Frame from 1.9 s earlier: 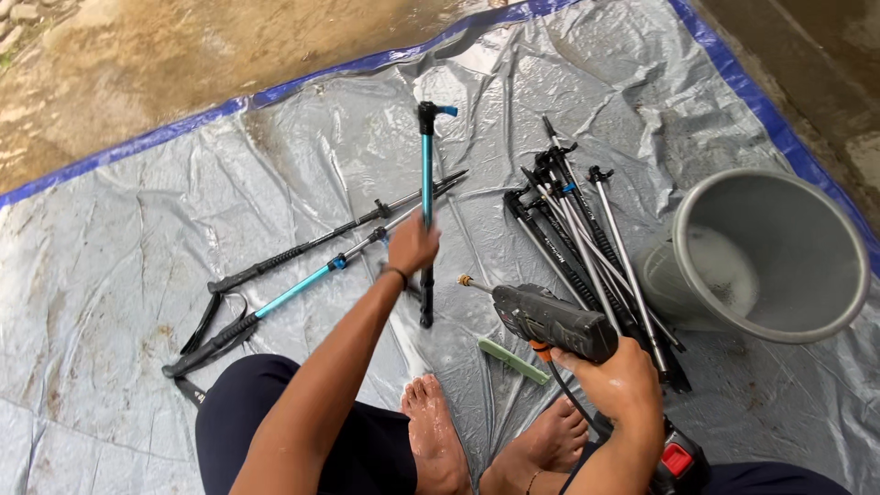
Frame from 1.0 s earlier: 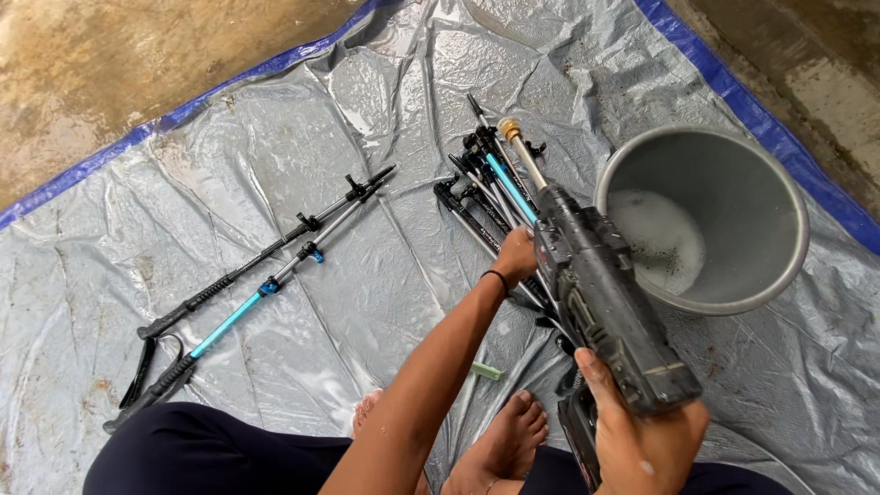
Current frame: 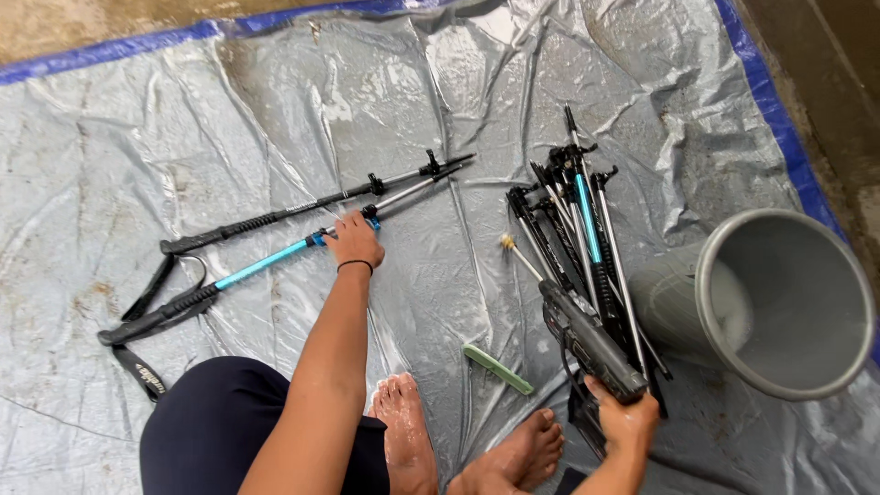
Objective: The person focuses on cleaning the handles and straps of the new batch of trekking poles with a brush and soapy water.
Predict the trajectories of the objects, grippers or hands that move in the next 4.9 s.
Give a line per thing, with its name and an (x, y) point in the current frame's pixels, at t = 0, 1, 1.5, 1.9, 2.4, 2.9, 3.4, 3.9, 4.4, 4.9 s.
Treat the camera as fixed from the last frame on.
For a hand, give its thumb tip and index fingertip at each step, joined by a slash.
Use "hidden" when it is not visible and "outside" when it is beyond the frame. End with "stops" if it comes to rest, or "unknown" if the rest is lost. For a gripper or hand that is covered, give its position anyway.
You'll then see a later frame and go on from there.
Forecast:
black cordless pressure washer gun: (588, 344) (585, 348) (591, 364) (703, 474) stops
blue trekking pole with black grip and wrist strap: (259, 265) (245, 296) (266, 267) (291, 291) (344, 341) (323, 291) (333, 299) (331, 305) (310, 322) (313, 327)
thin silver pole section with black tip: (415, 188) (415, 242) (437, 166) (648, 111) (675, 296) (676, 312) (708, 334) (726, 349) (755, 323) (748, 299)
silver pole section with blue clamp: (344, 227) (342, 266) (355, 214) (518, 206) (528, 320) (477, 294) (497, 315) (515, 327) (498, 319) (506, 309)
left hand: (372, 244)/(353, 211) (363, 268)/(360, 261) (396, 213)/(380, 207) (548, 235)/(540, 216) (566, 349)/(536, 322) (509, 325)/(474, 324) (527, 342)/(486, 337) (552, 356)/(495, 342) (539, 350)/(479, 352) (540, 343)/(489, 340)
right hand: (584, 382)/(615, 384) (582, 380)/(598, 386) (592, 382)/(659, 375) (586, 333)/(606, 310) (684, 291)/(639, 318) (751, 302)/(700, 344) (622, 298)/(590, 345) (680, 316)/(628, 352) (712, 300)/(662, 342) (646, 289)/(626, 319)

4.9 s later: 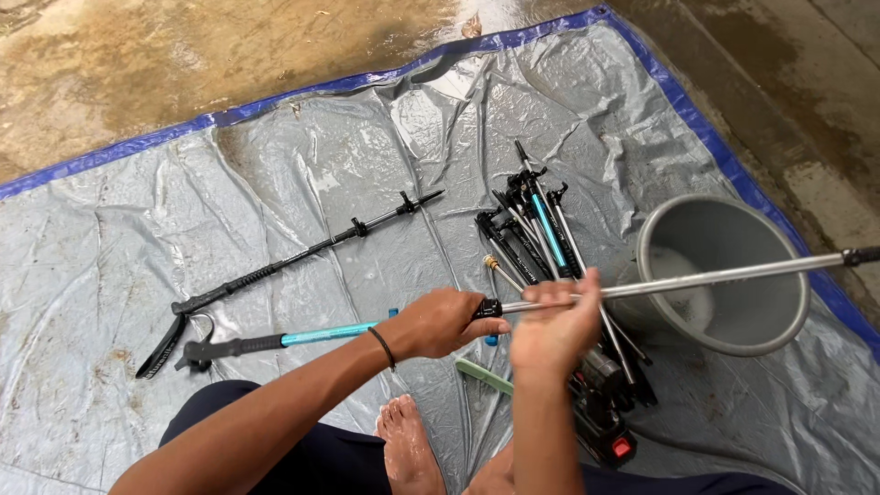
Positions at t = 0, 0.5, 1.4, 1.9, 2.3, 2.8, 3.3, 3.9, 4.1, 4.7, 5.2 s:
blue trekking pole with black grip and wrist strap: (319, 334) (314, 338) (305, 346) (324, 314) (328, 277) (290, 340) (309, 338) (294, 358) (335, 314) (340, 293) (325, 337)
thin silver pole section with black tip: (694, 279) (705, 287) (711, 318) (716, 320) (708, 340) (714, 300) (724, 315) (702, 304) (704, 319) (707, 321) (691, 313)
silver pole section with blue clamp: (481, 308) (493, 322) (484, 326) (485, 314) (488, 306) (478, 318) (488, 325) (491, 330) (487, 319) (487, 313) (484, 328)
left hand: (512, 332)/(472, 338) (517, 339)/(472, 348) (515, 340)/(473, 357) (515, 340)/(473, 336) (508, 333)/(476, 316) (504, 349)/(463, 341) (513, 352)/(470, 349) (514, 356)/(471, 351) (509, 342)/(470, 336) (505, 341)/(471, 329) (503, 351)/(464, 348)
right hand: (595, 276)/(582, 303) (577, 281)/(581, 320) (610, 292)/(599, 336) (617, 295)/(611, 334) (621, 299)/(618, 332) (610, 292)/(620, 321) (631, 305)/(647, 331) (634, 296)/(653, 326) (629, 297)/(647, 322) (637, 298)/(653, 323) (643, 299)/(662, 326)

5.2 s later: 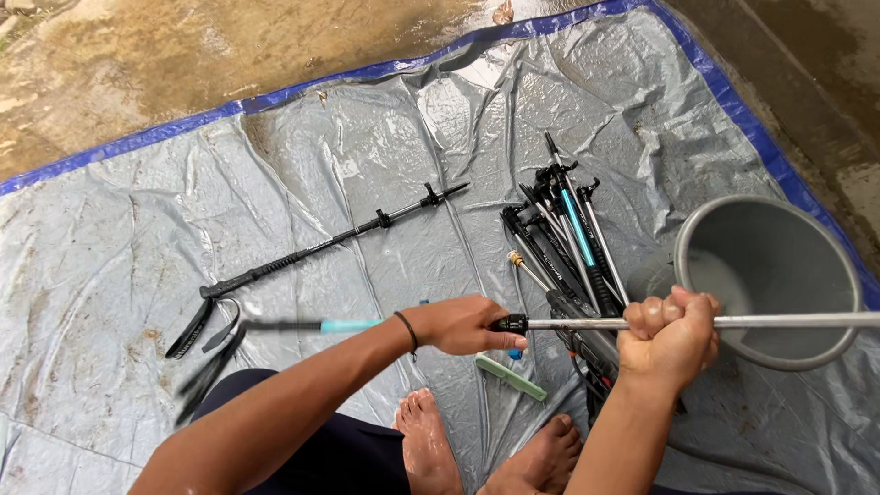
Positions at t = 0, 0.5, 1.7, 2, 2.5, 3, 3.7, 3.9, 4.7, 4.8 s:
blue trekking pole with black grip and wrist strap: (344, 326) (347, 323) (402, 324) (492, 311) (389, 326) (375, 266) (334, 319) (363, 269) (396, 290) (397, 284)
thin silver pole section with black tip: (743, 322) (822, 382) (443, 347) stops
silver pole section with blue clamp: (505, 323) (431, 284) (512, 291) (586, 288) (608, 324) (678, 337) (745, 341) (767, 368) (486, 245) (465, 281)
left hand: (524, 348)/(483, 342) (467, 305)/(426, 310) (514, 283)/(513, 261) (513, 286)/(517, 332) (536, 360)/(501, 332) (497, 327)/(461, 299) (508, 344)/(461, 341) (490, 318)/(457, 308) (483, 235)/(445, 221) (466, 224)/(436, 209)
right hand: (674, 299)/(693, 328) (859, 358)/(853, 387) (486, 281)/(466, 281) (586, 284)/(558, 316) (640, 296)/(611, 342) (811, 344)/(771, 372) (703, 308)/(673, 349) (799, 340)/(760, 380) (493, 291)/(475, 314) (473, 309)/(461, 326)

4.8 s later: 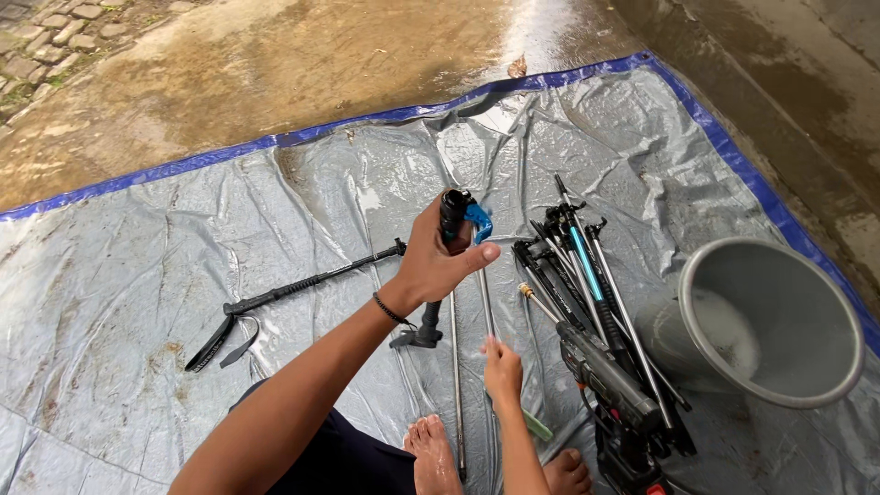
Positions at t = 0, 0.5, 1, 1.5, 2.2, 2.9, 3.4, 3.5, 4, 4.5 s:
blue trekking pole with black grip and wrist strap: (433, 302) (437, 286) (452, 317) (469, 336) (489, 299) (491, 302) (490, 307) (493, 310) (438, 293) (443, 276)
silver pole section with blue clamp: (487, 309) (482, 344) (478, 373) stops
pale green scrub brush: (533, 424) (533, 424) (533, 424) (533, 424) (533, 424) (533, 424) (533, 424) (533, 424) (533, 424) (518, 413)
left hand: (498, 250)/(469, 237) (451, 194)/(460, 228) (494, 296)/(506, 289) (500, 350)/(506, 313) (504, 320)/(518, 288) (505, 321)/(529, 295) (502, 323)/(500, 301) (508, 323)/(505, 303) (462, 221)/(454, 212) (468, 364)/(449, 328)
right hand: (492, 338)/(480, 355) (478, 372)/(480, 380) (479, 340)/(485, 333) (516, 324)/(507, 318) (521, 315)/(519, 314) (518, 325)/(517, 320) (520, 325)/(508, 334) (523, 325)/(514, 329) (616, 349)/(626, 346) (506, 414)/(518, 405)

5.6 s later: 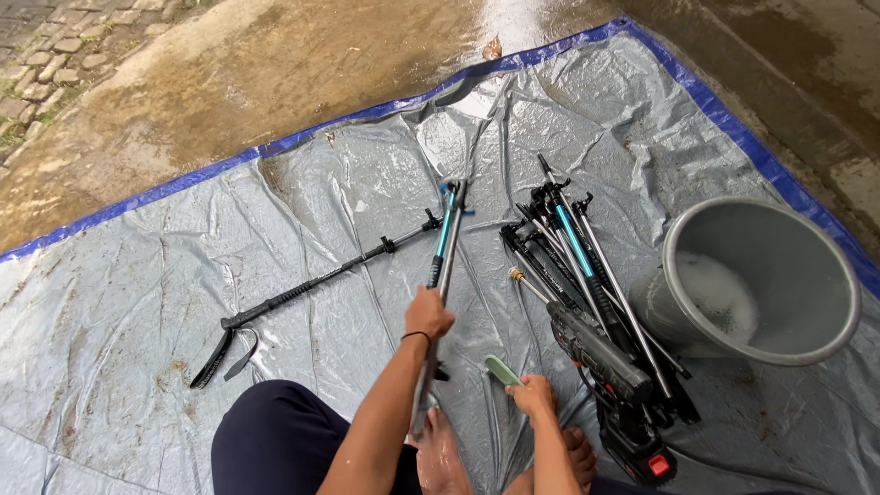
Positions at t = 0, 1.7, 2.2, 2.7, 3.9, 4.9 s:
blue trekking pole with black grip and wrist strap: (441, 245) (415, 280) stops
thin silver pole section with black tip: (436, 313) (374, 352) (374, 352) (374, 342) (520, 238) (513, 241)
silver pole section with blue clamp: (440, 316) (393, 344) (385, 348) (375, 335) stops
pale green scrub brush: (506, 374) hidden hidden hidden (534, 245) (522, 260)
left hand: (447, 319)/(444, 312) (463, 316)/(447, 307) (435, 316)/(434, 302) (433, 313)/(433, 304) (509, 218)/(542, 237) (510, 278)/(516, 270)
right hand: (503, 390)/(513, 394) (699, 308)/(701, 322) (716, 312)/(699, 307) (671, 300)/(680, 308) (556, 244)/(532, 269) (536, 274)/(551, 273)

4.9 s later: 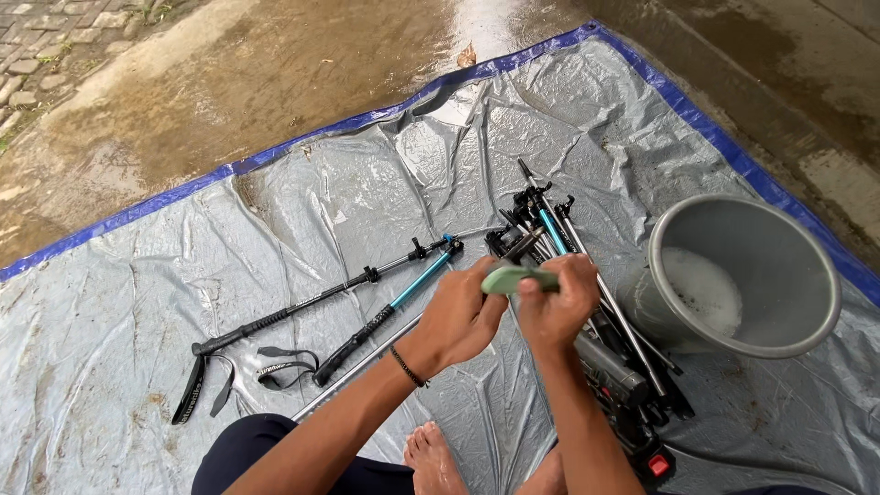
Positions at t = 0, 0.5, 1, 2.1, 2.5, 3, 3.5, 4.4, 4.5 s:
thin silver pole section with black tip: (506, 257) (492, 273) (473, 259) (511, 239) hidden hidden hidden hidden hidden
pale green scrub brush: (518, 279) (537, 265) (507, 272) (535, 225) (528, 233) (537, 241) (525, 251) (507, 276) (512, 256)
left hand: (503, 291)/(508, 282) (508, 318)/(498, 314) (475, 240)/(503, 250) (512, 218)/(526, 245) (516, 210)/(528, 234) (512, 213)/(523, 241) (508, 219)/(525, 243) (508, 222)/(509, 238) (501, 224)/(502, 247)
right hand: (529, 285)/(543, 281) (540, 290)/(544, 275) (527, 275)/(513, 301) (547, 265)/(518, 286) (539, 267)/(514, 292) (547, 265)/(517, 295) (543, 268)/(503, 297) (521, 287)/(489, 305) (523, 273)/(494, 296)

